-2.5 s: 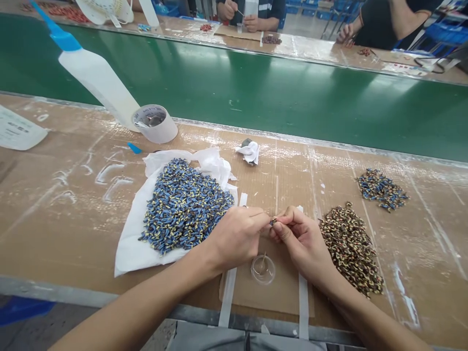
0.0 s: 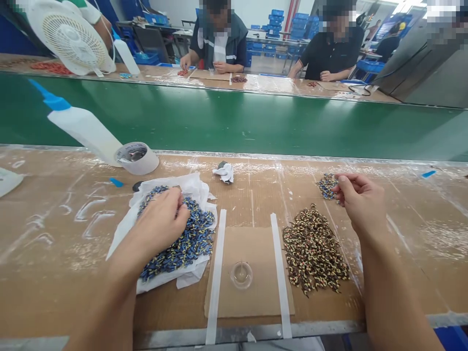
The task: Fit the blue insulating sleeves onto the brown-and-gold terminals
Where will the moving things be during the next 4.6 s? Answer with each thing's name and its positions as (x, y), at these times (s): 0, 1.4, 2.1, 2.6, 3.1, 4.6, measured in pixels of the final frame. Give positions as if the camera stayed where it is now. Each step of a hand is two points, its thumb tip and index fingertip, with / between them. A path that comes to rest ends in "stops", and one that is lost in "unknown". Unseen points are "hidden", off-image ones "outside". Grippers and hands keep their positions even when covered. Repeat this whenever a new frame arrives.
blue insulating sleeve: hidden (240, 226) (241, 222) (244, 228) (250, 235) (248, 235)
thin wooden toothpick: (242, 269) (242, 269) hidden hidden (259, 229) (256, 245)
left hand: (184, 204)/(180, 210) (234, 226)/(242, 228) (237, 226)/(246, 219) (240, 230)/(247, 230) (251, 238)/(250, 237) (248, 237)/(248, 239)
right hand: (340, 178)/(335, 177) (257, 241)/(254, 247) (241, 282)/(239, 285) (245, 272)/(245, 284) (267, 225)/(263, 223) (263, 239)/(258, 241)

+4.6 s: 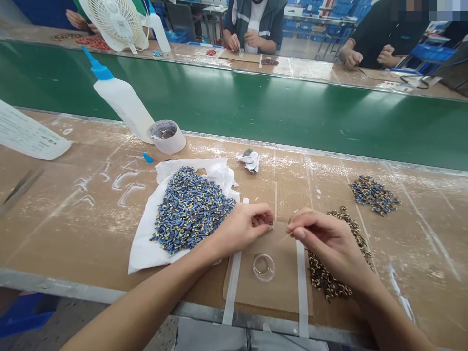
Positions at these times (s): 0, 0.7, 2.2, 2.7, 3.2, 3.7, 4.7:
brown-and-gold terminal: hidden hidden (285, 215) (281, 216) (281, 218) (282, 221) (280, 226)
thin wooden toothpick: (284, 238) (264, 260) stops
left hand: (273, 228)/(273, 230) (268, 222)/(269, 223) (273, 224)/(275, 225) (274, 222)/(278, 223) (272, 218)/(273, 223) (274, 222)/(273, 224) (270, 226)/(272, 232)
right hand: (294, 233)/(289, 234) (333, 208)/(329, 207) (288, 219)/(286, 220) (287, 220)/(283, 220) (285, 224)/(284, 225) (284, 225)/(286, 227) (283, 232)/(290, 241)

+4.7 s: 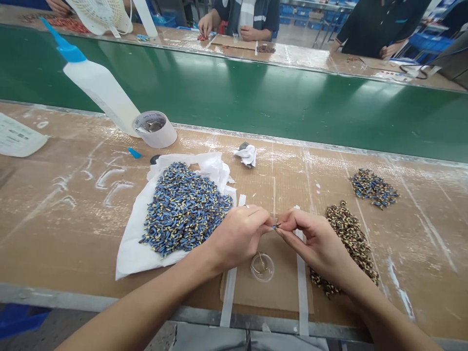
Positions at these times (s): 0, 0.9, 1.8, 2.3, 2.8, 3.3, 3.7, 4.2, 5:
blue insulating sleeve: (274, 227) (277, 224) (275, 219) (272, 222) (270, 219) (271, 218) (272, 222) (272, 221) (270, 217)
brown-and-gold terminal: (278, 224) (281, 222) (279, 214) (277, 220) (273, 217) (275, 215) (276, 220) (275, 219) (275, 216)
left hand: (268, 225)/(270, 231) (270, 223)/(273, 228) (274, 221)/(274, 231) (262, 223)/(262, 234) (263, 219)/(260, 228) (264, 219)/(262, 228) (260, 225)/(262, 231) (260, 225)/(262, 229) (265, 219)/(263, 225)
right hand: (282, 231)/(289, 241) (283, 228)/(289, 235) (283, 219)/(280, 217) (276, 222)/(282, 230) (274, 220)/(276, 226) (276, 217)/(277, 223) (275, 222)/(281, 231) (275, 221)/(279, 230) (277, 219)/(276, 222)

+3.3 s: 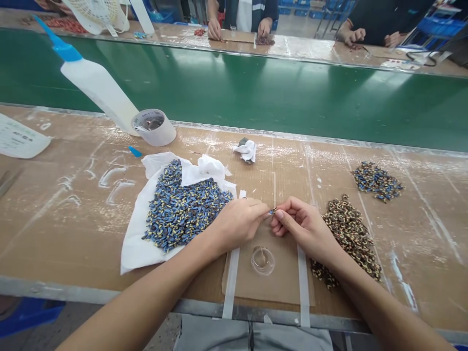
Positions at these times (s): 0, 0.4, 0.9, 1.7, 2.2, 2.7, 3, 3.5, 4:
blue insulating sleeve: (271, 213) (272, 217) (272, 216) (269, 212) (272, 215) (272, 213) (267, 194) (273, 200) (278, 202)
brown-and-gold terminal: (274, 210) (275, 215) (274, 214) (274, 210) (275, 213) (276, 210) (266, 190) (272, 195) (278, 198)
left hand: (264, 214)/(262, 223) (259, 220)/(262, 226) (260, 220)/(262, 224) (265, 214)/(263, 220) (260, 218)/(261, 226) (261, 217)/(263, 224) (270, 198)/(274, 211) (276, 200)/(273, 210) (280, 206)/(275, 213)
right hand: (275, 212)/(276, 218) (275, 216)/(280, 225) (274, 216)/(278, 225) (277, 214)/(275, 217) (276, 215)/(281, 222) (274, 211)/(279, 219) (279, 204)/(273, 206) (275, 204)/(273, 208) (277, 208)/(280, 216)

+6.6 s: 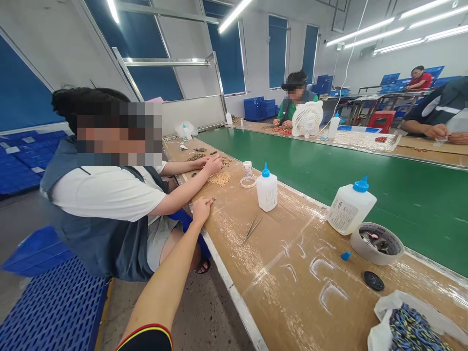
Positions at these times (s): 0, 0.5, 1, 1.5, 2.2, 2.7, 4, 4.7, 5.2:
left hand: (214, 200)/(212, 197) (230, 229)/(227, 243) outside outside unknown

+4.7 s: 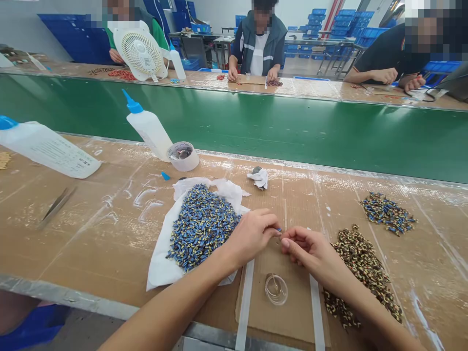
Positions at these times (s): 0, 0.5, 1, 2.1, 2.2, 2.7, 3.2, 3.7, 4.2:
thin wooden toothpick: (275, 283) (275, 283) (275, 283) (278, 281) (279, 283) (282, 280) (285, 276) (298, 230) (295, 232)
left hand: (276, 230)/(278, 234) (284, 237)/(285, 238) (283, 238)/(280, 242) (283, 234)/(281, 238) (284, 235)/(281, 238) (284, 236)/(284, 238) (287, 235)/(285, 238) (289, 239)/(288, 240) (289, 239)/(289, 241)
right hand: (283, 239)/(283, 248) (285, 237)/(285, 241) (287, 240)/(284, 244) (279, 277)/(285, 280) (280, 281)/(288, 284) (273, 286)/(274, 291) (285, 262)/(290, 271) (310, 228)/(310, 228) (304, 231)/(304, 229)

